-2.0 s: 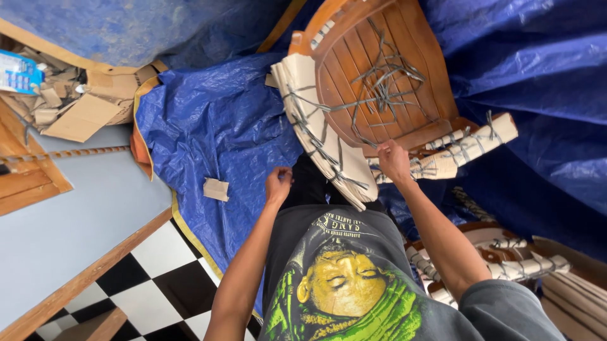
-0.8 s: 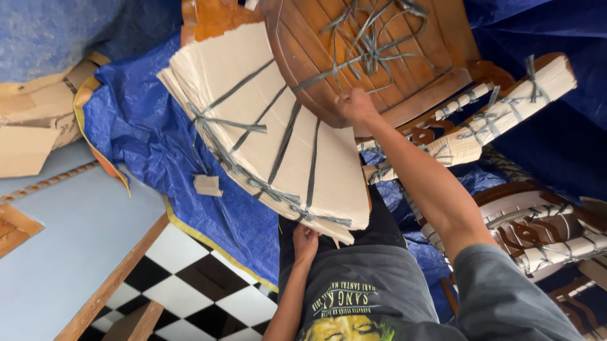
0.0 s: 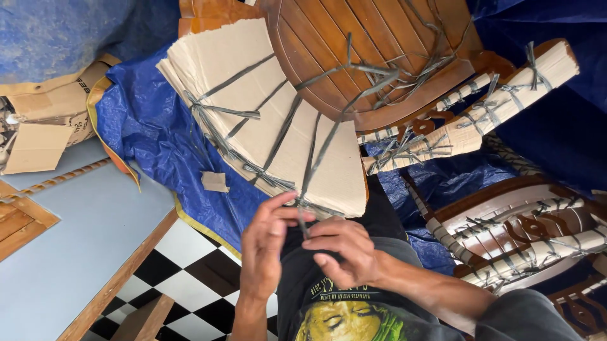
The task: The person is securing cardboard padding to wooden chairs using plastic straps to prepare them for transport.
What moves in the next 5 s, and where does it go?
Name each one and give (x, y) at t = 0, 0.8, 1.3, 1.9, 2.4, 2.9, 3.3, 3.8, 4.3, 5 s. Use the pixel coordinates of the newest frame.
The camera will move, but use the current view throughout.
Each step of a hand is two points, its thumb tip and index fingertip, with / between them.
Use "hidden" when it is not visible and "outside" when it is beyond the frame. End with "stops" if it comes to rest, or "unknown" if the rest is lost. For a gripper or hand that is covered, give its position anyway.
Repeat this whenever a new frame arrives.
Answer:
gray plastic strap: (332, 133) (383, 121) (348, 80) (323, 49) (307, 83) (380, 149) (383, 147) (356, 127) (375, 129) (371, 173)
left hand: (271, 216)/(287, 198) (316, 253)/(321, 247) (324, 259)/(325, 254) (300, 184)/(297, 176) (303, 156)/(299, 148) (260, 149)/(257, 143) (260, 159)/(255, 151) (315, 161)/(308, 154) (316, 189)/(319, 183) (295, 193)/(300, 190)
right hand: (316, 252)/(313, 241) outside/(423, 11) unknown

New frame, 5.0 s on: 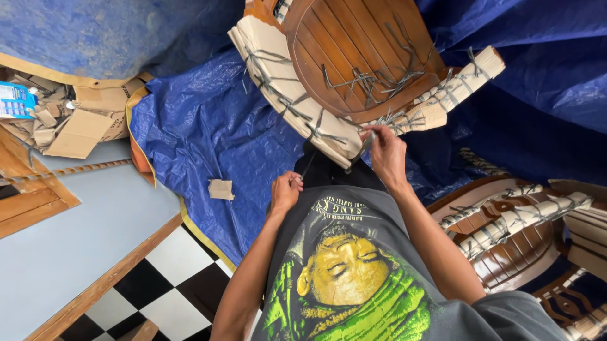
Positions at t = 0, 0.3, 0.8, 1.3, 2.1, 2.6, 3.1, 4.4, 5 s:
gray plastic strap: (360, 150) (360, 130) (365, 137) (364, 140) (353, 138) (349, 137) (348, 142) (362, 139) (364, 132)
left hand: (296, 179)/(300, 178) (295, 175)/(298, 175) (330, 163)/(329, 162) (351, 157)/(350, 159) (354, 148)/(352, 149) (347, 146)/(338, 146) (336, 148)/(338, 144) (357, 138)/(358, 144) (322, 139)/(330, 145)
right hand: (374, 134)/(366, 128) (369, 125)/(366, 125) (369, 139)/(366, 134) (365, 152)/(363, 149) (356, 153)/(352, 147) (353, 138)/(360, 140) (349, 145)/(355, 144) (370, 140)/(371, 136) (390, 112)/(384, 123)

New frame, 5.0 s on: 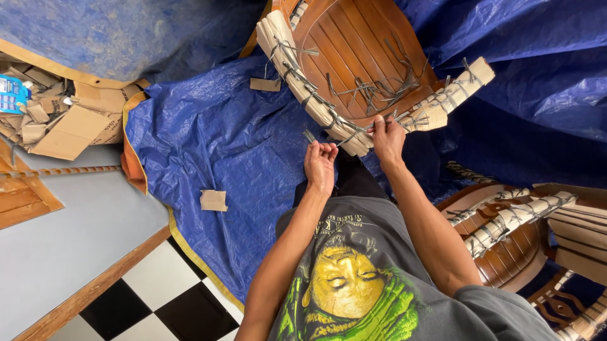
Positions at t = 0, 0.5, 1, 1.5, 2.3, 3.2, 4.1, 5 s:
gray plastic strap: (355, 134) (352, 131) (348, 121) (342, 124) (340, 120) (340, 125) (346, 134) (348, 127)
left hand: (314, 141)/(321, 146) (319, 139)/(324, 151) (343, 135)/(343, 121) (335, 135)/(335, 115) (334, 114)/(340, 114) (338, 127)/(335, 121) (344, 131)/(341, 127) (345, 122)/(343, 122)
right hand: (379, 115)/(373, 126) (373, 101)/(371, 107) (356, 127)/(356, 125) (350, 121)/(354, 122) (338, 137)/(338, 133) (343, 134)/(342, 134) (351, 133)/(352, 129) (350, 122)/(352, 127)

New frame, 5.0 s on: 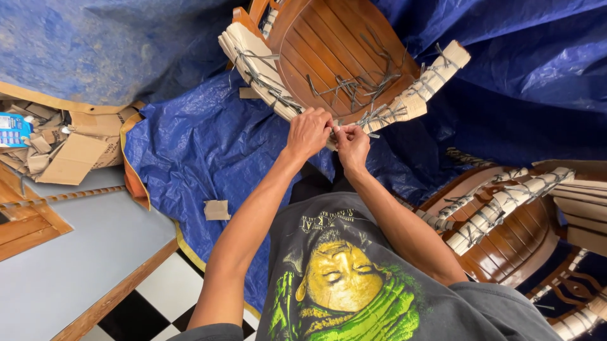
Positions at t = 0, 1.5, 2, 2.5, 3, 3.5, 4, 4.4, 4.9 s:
gray plastic strap: (335, 131) (327, 129) (329, 129) (327, 131) (316, 132) stops
left hand: (330, 126)/(327, 126) (323, 132)/(321, 127) (321, 123)/(319, 117) (317, 115)/(319, 108) (301, 144)/(304, 132) (277, 224)/(273, 222) (291, 202)/(291, 198) (297, 213)/(297, 214) (301, 216)/(300, 217)
right hand: (336, 126)/(339, 130) (334, 130)/(339, 136) (333, 132)/(335, 139) (333, 153)/(335, 159) (365, 173)/(363, 177) (377, 176)/(377, 179) (374, 83)/(377, 82) (372, 91)/(372, 96) (366, 89)/(366, 87)

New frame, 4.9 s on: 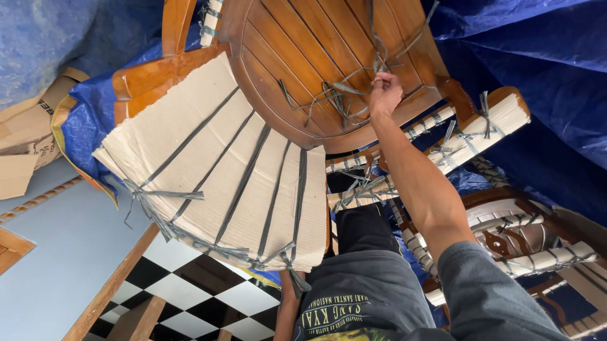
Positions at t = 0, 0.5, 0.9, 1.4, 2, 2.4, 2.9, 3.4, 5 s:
gray plastic strap: (358, 91) (353, 103) (354, 109) (361, 120) (355, 133) (336, 162) (347, 238) (305, 323) (276, 98)
left hand: (297, 258)/(296, 253) (288, 256)/(294, 257) (301, 255)/(300, 252) (305, 252)/(296, 243) (273, 248)/(275, 243) (221, 260)/(226, 254) (215, 265)/(220, 259) (229, 277)/(233, 269) (267, 112)/(264, 109)
right hand: (379, 78)/(380, 74) (371, 78)/(371, 78) (379, 80)/(376, 81) (379, 92)/(379, 94) (369, 124)/(367, 117) (336, 160)/(338, 155) (346, 227)/(343, 217) outside (378, 153)/(376, 151)

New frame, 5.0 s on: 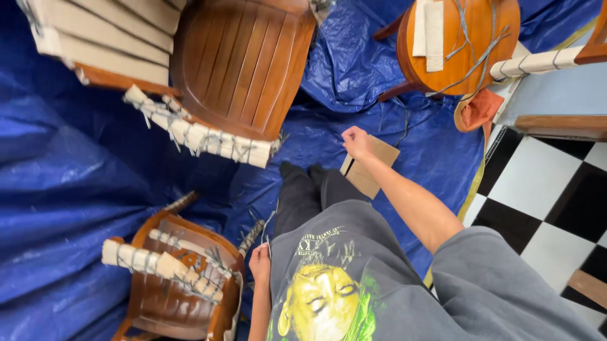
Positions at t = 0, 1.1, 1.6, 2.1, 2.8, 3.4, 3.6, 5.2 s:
gray plastic strap: (266, 227) hidden hidden (266, 320) (454, 237) hidden hidden outside
rolled cardboard piece: hidden hidden hidden (205, 43) (519, 196) outside outside (388, 280)

